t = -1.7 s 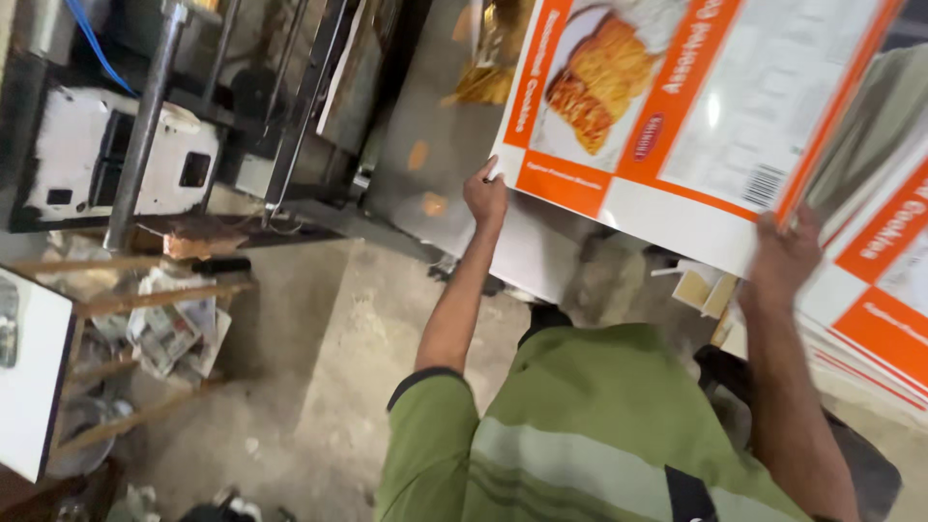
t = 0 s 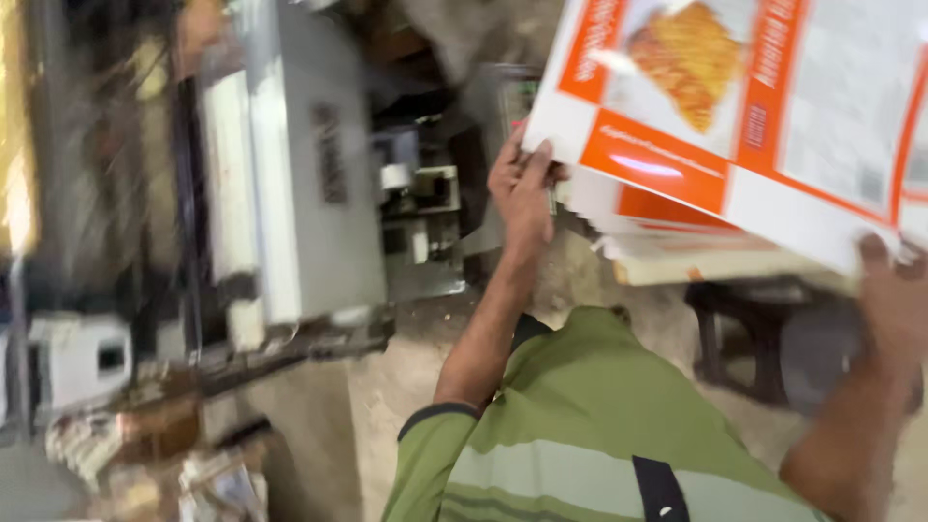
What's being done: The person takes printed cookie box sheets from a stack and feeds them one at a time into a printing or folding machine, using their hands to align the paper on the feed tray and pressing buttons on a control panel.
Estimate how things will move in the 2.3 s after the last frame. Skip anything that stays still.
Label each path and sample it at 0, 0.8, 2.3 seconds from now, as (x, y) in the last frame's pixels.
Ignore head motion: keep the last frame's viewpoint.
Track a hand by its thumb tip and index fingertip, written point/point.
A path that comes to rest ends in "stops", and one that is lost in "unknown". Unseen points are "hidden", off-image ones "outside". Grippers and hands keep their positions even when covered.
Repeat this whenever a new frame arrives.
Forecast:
orange and white printed cookie box sheet: (754, 94) (455, 147) hidden
left hand: (547, 147)/(537, 118) (387, 253)/(378, 242) (461, 152)/(447, 124)
right hand: (856, 248)/(894, 238) (539, 207)/(546, 187) (818, 225)/(815, 219)

